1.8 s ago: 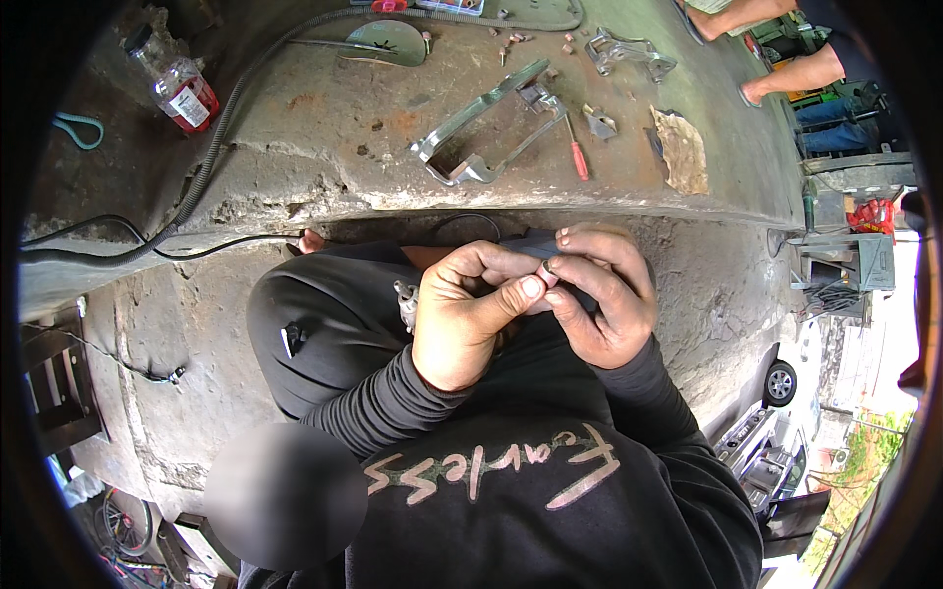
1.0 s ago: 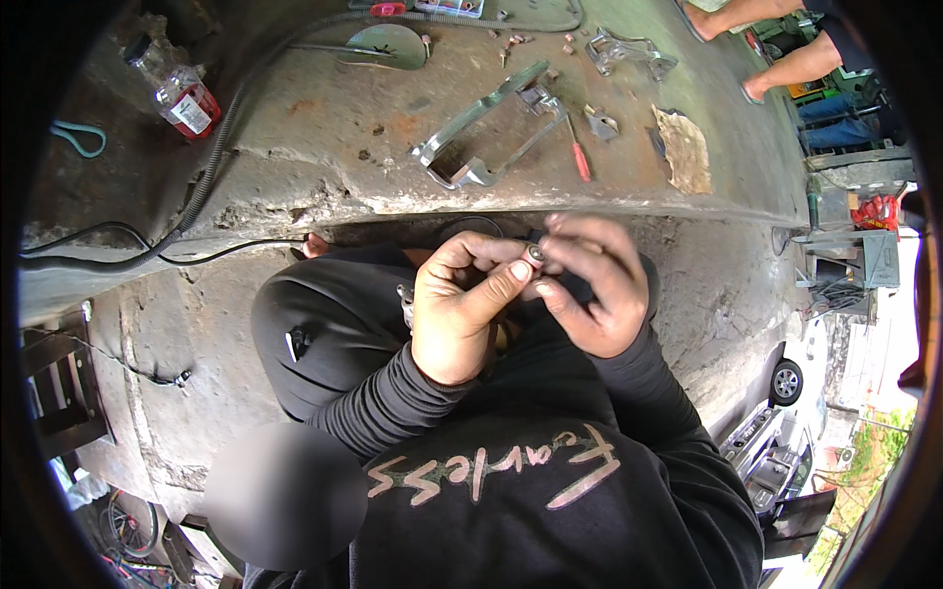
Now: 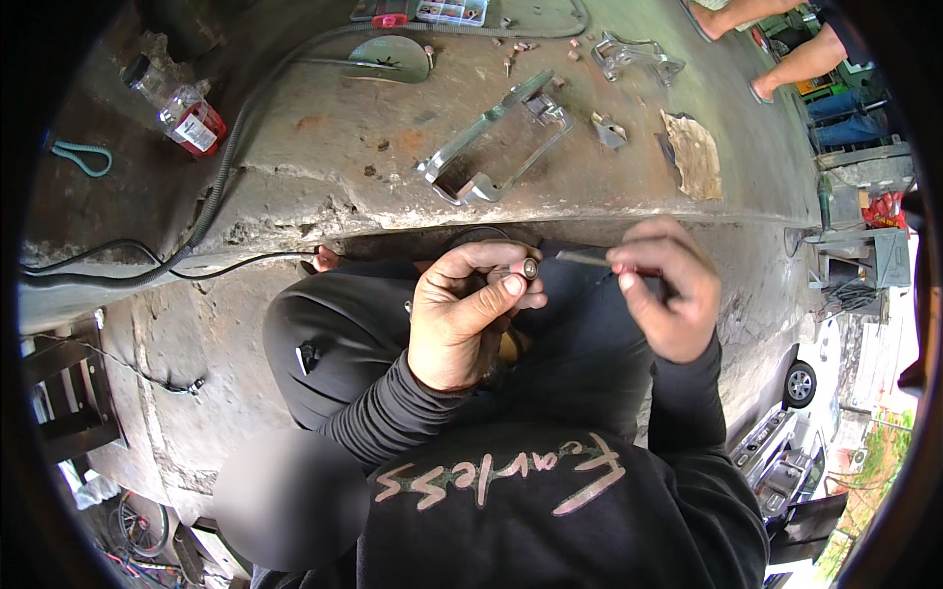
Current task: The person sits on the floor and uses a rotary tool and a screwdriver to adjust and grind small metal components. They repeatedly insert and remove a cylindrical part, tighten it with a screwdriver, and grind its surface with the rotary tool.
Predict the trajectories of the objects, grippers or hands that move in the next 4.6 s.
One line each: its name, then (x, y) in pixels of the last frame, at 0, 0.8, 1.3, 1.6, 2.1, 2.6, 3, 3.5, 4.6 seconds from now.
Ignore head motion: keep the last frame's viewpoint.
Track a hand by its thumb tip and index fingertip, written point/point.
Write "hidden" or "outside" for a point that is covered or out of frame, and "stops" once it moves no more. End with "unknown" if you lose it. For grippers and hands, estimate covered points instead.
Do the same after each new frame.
pink cylindrical grinding bit: (528, 268) (538, 286) (540, 297) (544, 298) (545, 302) (545, 305) (547, 313) (541, 297) (540, 297)
red-handled screwdriver: (601, 262) (615, 296) (598, 306) (590, 301) (584, 306) (579, 311) (575, 317) (566, 303) (564, 302)
left hand: (510, 280)/(514, 253) (532, 299)/(531, 273) (544, 311)/(543, 289) (545, 311)/(545, 294) (547, 312)/(546, 293) (549, 315)/(546, 298) (550, 324)/(548, 307) (546, 308)/(542, 291) (545, 306)/(541, 288)
right hand: (624, 275)/(616, 257) (625, 323)/(616, 295) (630, 337)/(621, 304) (623, 331)/(617, 293) (615, 322)/(605, 297) (600, 329)/(599, 306) (599, 329)/(595, 310) (587, 316)/(582, 301) (585, 319)/(585, 306)

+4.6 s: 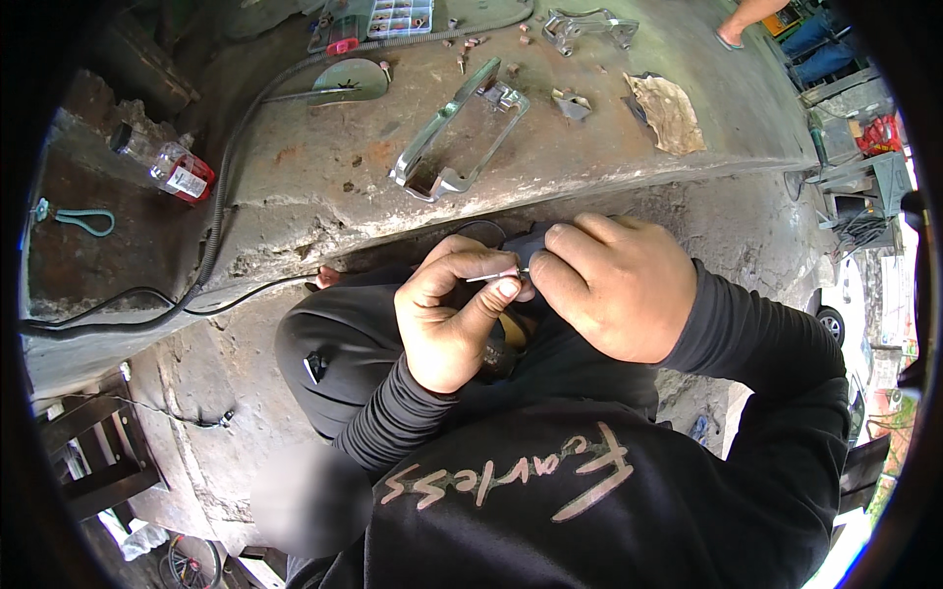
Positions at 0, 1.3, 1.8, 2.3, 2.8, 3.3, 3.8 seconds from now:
red-handled screwdriver: (526, 271) (529, 270) (556, 258) (562, 270) (562, 274) (580, 279) (558, 290)
left hand: (519, 281)/(511, 264) (510, 288)/(504, 273) (492, 276)/(487, 258) (506, 286)/(501, 273) (506, 286)/(501, 273) (505, 291)/(497, 275) (513, 299)/(508, 286)
right hand: (563, 287)/(557, 274) (584, 289)/(556, 257) (604, 291)/(592, 259) (613, 283)/(587, 260) (605, 283)/(573, 259) (603, 280)/(573, 254) (594, 307)/(592, 290)

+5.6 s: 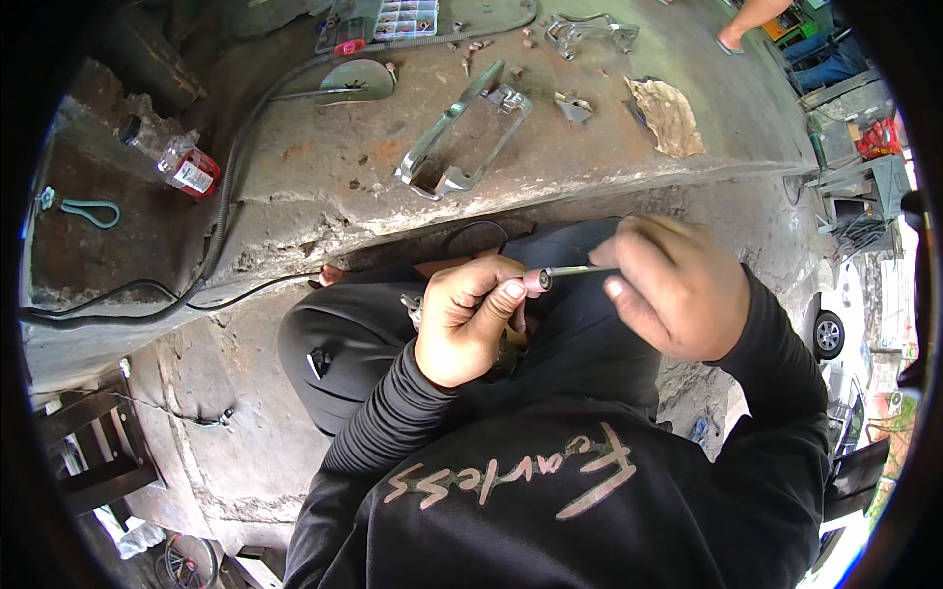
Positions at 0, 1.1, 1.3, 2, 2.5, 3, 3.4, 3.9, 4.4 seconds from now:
pink cylindrical grinding bit: (536, 280) (550, 288) (544, 286) (553, 313) (548, 287) (556, 304) (565, 285) (456, 204) (313, 211)
red-handled screwdriver: (591, 269) (588, 280) (584, 281) (600, 311) (573, 284) (583, 303) (599, 272) (554, 97) (554, 109)
gray rotary tool: (415, 312) (415, 312) (415, 312) (415, 312) (415, 312) (415, 312) (415, 312) (415, 312) (436, 317)
left hand: (522, 283)/(538, 291) (532, 287)/(545, 293) (531, 286)/(543, 290) (530, 312)/(540, 303) (535, 289)/(535, 292) (532, 314)/(543, 302) (538, 293)/(547, 282) (444, 223)/(454, 215) (324, 227)/(321, 218)
right hand: (608, 295)/(606, 266) (631, 295)/(629, 288) (627, 297)/(623, 288) (624, 310)/(614, 320) (611, 312)/(599, 282) (598, 303)/(600, 304) (613, 268)/(608, 274) (559, 102)/(556, 83) (443, 347)/(430, 285)

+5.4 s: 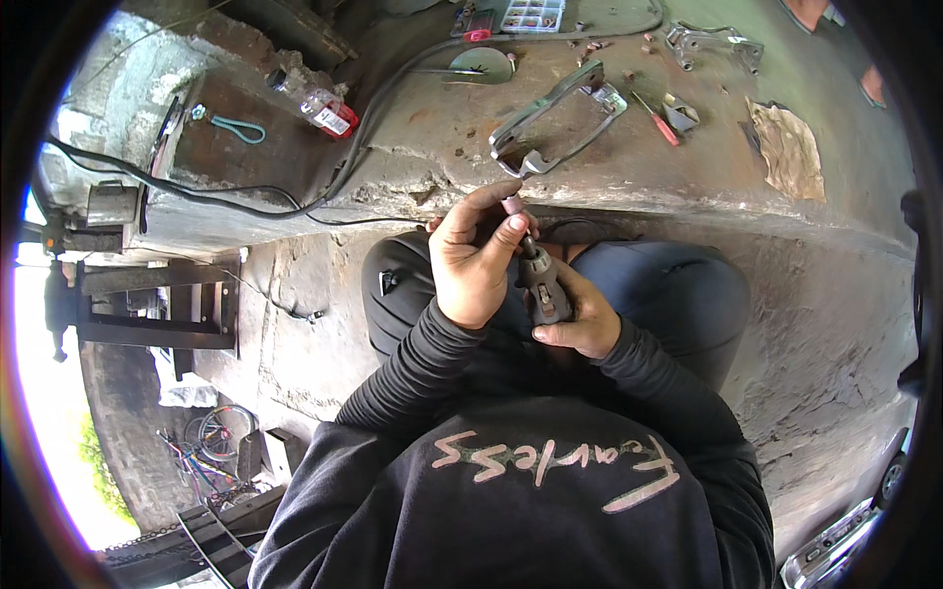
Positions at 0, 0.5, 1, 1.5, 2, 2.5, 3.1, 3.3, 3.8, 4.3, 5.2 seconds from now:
pink cylindrical grinding bit: (513, 205) (533, 203) (537, 206) (534, 205) (536, 203) (536, 203) (532, 205) (539, 198) (593, 174) (641, 198) (649, 200)
gray rotary tool: (544, 289) (564, 279) (564, 280) (564, 279) (566, 278) (567, 277) (566, 278) (569, 271) (575, 265) (570, 270) (562, 276)
left hand: (523, 221)/(515, 184) (540, 218)/(537, 182) (543, 222)/(541, 187) (542, 223)/(533, 180) (538, 227)/(525, 184) (541, 229)/(523, 185) (539, 235)/(524, 189) (537, 240)/(521, 186) (598, 328)/(578, 249) (605, 342)/(603, 284) (606, 345)/(600, 283)
right hand: (534, 338)/(523, 268) (543, 328)/(530, 254) (543, 328)/(531, 250) (545, 325)/(529, 252) (546, 326)/(530, 252) (548, 323)/(532, 253) (547, 323)/(531, 253) (549, 317)/(537, 250) (616, 238)/(587, 234) (630, 217)/(622, 199) (644, 219)/(626, 201)

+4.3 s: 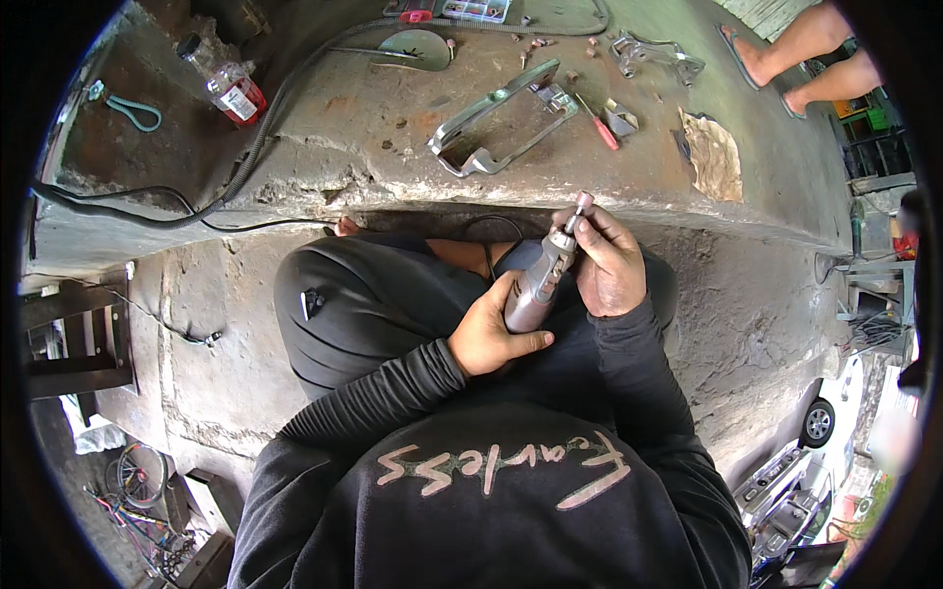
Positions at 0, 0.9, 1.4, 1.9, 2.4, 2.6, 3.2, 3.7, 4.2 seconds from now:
pink cylindrical grinding bit: (585, 202) (597, 205) (595, 206) (595, 204) (602, 216) (593, 205) (599, 204) (593, 205) (578, 195)
right hand: (578, 221)/(567, 202) (595, 224)/(573, 205) (591, 224)/(572, 212) (590, 225)/(572, 206) (591, 228)/(563, 208) (592, 226)/(559, 218) (598, 223)/(554, 210) (590, 221)/(567, 231) (576, 214)/(547, 211)

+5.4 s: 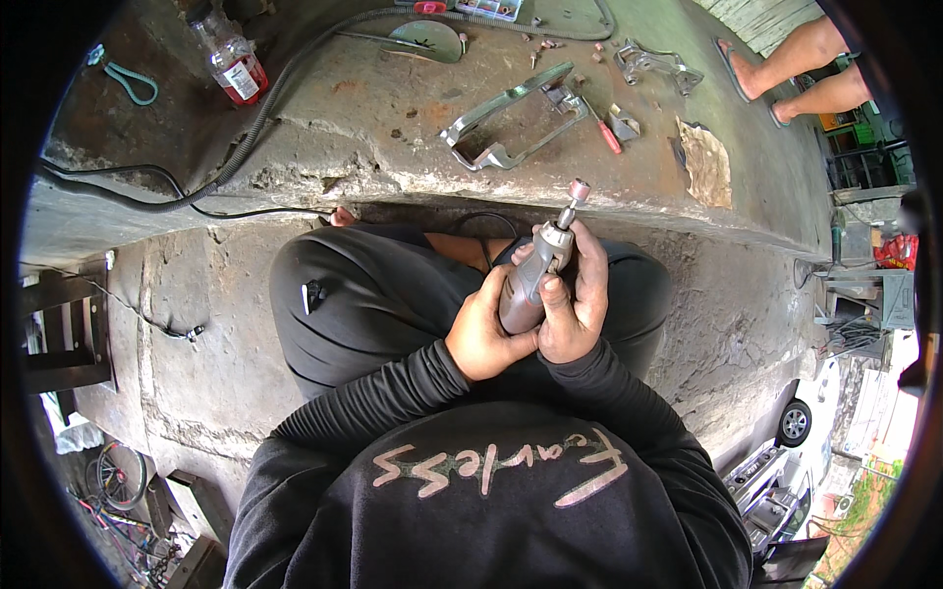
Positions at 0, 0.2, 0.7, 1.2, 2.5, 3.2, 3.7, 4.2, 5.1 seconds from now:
pink cylindrical grinding bit: (579, 190) (570, 186) (587, 192) (592, 202) (630, 242) (633, 247) (649, 278) (614, 221) (622, 240)
gray rotary tool: (535, 278) (530, 277) (538, 281) (540, 286) (555, 308) (556, 309) (562, 331) (550, 294) (552, 308)
left hand: (544, 333)/(524, 267) (544, 330)/(522, 268) (547, 334)/(532, 277) (547, 337)/(531, 279) (547, 356)/(549, 292) (544, 357)/(550, 295) (544, 384)/(568, 319) (547, 352)/(545, 289) (542, 366)/(554, 303)
right hand: (544, 281)/(568, 219) (544, 276)/(562, 212) (587, 215)/(562, 212) (590, 220)/(567, 216) (585, 256)/(614, 267) (588, 258)/(618, 270) (607, 298)/(630, 293) (607, 215)/(608, 214) (624, 239)/(611, 229)

